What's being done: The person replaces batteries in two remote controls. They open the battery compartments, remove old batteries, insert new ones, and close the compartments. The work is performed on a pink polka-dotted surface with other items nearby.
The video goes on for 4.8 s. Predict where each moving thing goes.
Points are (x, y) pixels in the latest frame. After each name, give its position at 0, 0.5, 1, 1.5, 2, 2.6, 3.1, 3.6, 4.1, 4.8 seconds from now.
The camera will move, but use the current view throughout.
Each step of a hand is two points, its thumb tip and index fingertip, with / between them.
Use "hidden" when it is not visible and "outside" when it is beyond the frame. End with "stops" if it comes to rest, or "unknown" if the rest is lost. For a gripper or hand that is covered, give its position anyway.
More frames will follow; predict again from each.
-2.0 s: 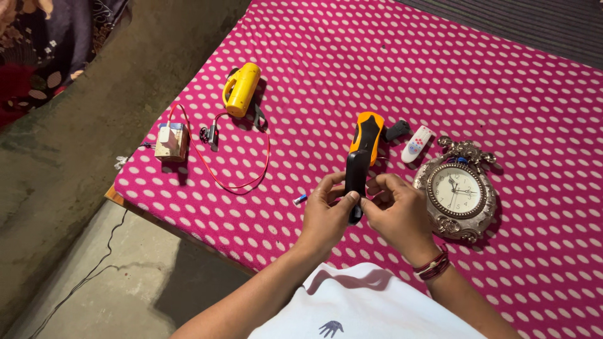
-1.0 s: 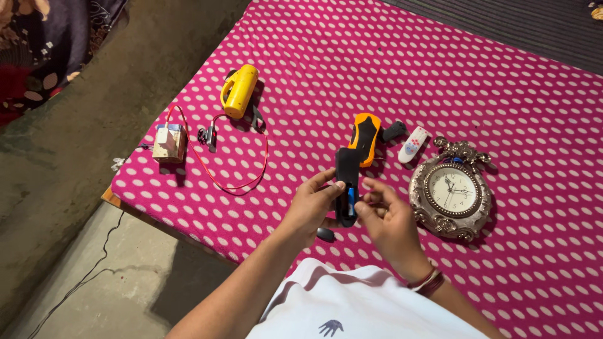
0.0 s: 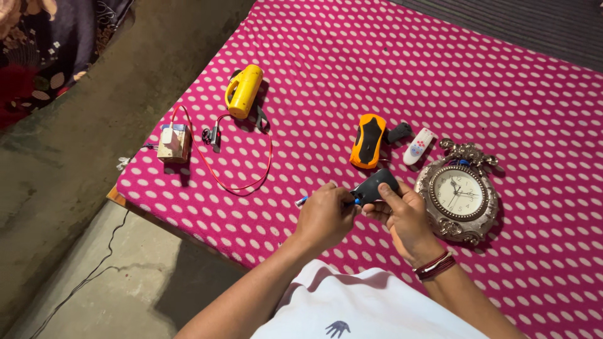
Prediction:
black remote control: (370, 189) (367, 189) (362, 189) (363, 187) (363, 187) (369, 187) (366, 189) (358, 191) (355, 198) (362, 199)
blue and white battery: (356, 202) (352, 201) (346, 200) (346, 197) (347, 200) (354, 198) (357, 200) (344, 204) (339, 213) (297, 225)
left hand: (356, 208)/(349, 203) (345, 203)/(342, 204) (336, 210)/(334, 202) (341, 204)/(341, 196) (338, 208)/(333, 205) (315, 204)/(319, 198) (309, 216)/(310, 207) (344, 226)/(333, 209) (328, 226)/(326, 217) (307, 198)/(310, 200)
right hand: (383, 183)/(374, 185) (378, 183)/(370, 186) (372, 183)/(363, 183) (371, 183)/(365, 186) (373, 181)/(365, 182) (390, 178)/(382, 182) (394, 177)/(385, 183) (376, 185)/(368, 186) (367, 193)/(362, 190) (383, 189)/(373, 192)

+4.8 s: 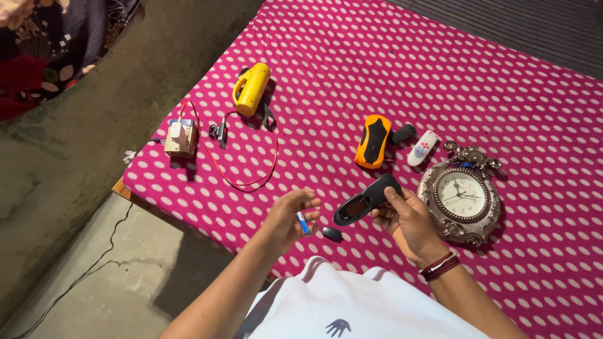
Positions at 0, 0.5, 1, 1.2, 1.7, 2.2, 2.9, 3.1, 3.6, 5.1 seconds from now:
black remote control: (367, 200) (365, 204) (362, 205) (362, 194) (350, 185) (300, 196) (291, 209) (281, 203) (294, 200) (335, 196)
blue and white battery: (302, 223) (314, 228) (325, 233) (330, 235) (356, 235) (383, 235) (367, 238) (361, 234) (356, 220) (340, 213)
left hand: (313, 197)/(316, 198) (350, 221)/(347, 221) (349, 225)/(344, 223) (357, 209)/(358, 216) (350, 191)/(361, 199) (310, 220)/(300, 187) (293, 217)/(292, 205) (286, 219)/(281, 200) (293, 213)/(297, 199) (329, 215)/(335, 192)
right hand: (389, 190)/(378, 193) (381, 188)/(373, 192) (374, 189)/(368, 187) (388, 184)/(378, 180) (359, 229)/(360, 224) (388, 233)/(382, 219) (372, 234)/(365, 222) (364, 230)/(362, 216) (353, 227)/(356, 211) (347, 225)/(351, 215)

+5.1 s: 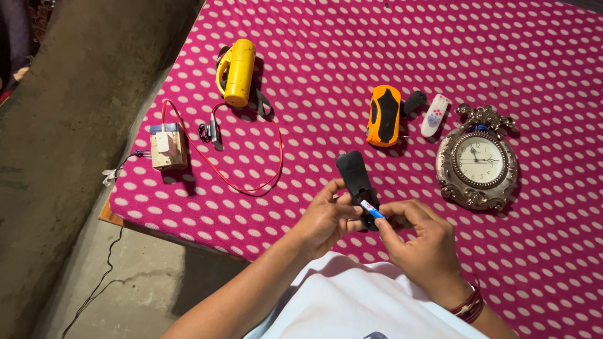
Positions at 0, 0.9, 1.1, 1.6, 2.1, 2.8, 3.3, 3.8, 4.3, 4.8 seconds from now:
black remote control: (358, 187) (364, 196) (369, 197) (368, 198) (373, 205) (375, 208) (365, 212) (359, 211) (354, 206) (313, 200)
blue and white battery: (372, 210) (369, 217) (371, 216) (368, 217) (372, 223) (374, 225) (364, 232) (359, 231) (355, 229) (313, 219)
left hand: (357, 209)/(356, 183) (361, 216)/(363, 189) (362, 213)/(360, 187) (364, 215)/(367, 190) (369, 220)/(372, 197) (371, 220)/(379, 200) (368, 223)/(369, 210) (362, 222)/(365, 209) (360, 216)/(357, 203) (322, 212)/(318, 197)
right hand: (382, 222)/(385, 211) (381, 231)/(390, 213) (382, 228)/(393, 208) (377, 231)/(384, 213) (379, 235)/(385, 215) (387, 229)/(385, 216) (388, 223)/(385, 217) (383, 225)/(378, 221) (370, 228)/(371, 213) (382, 220)/(379, 214)

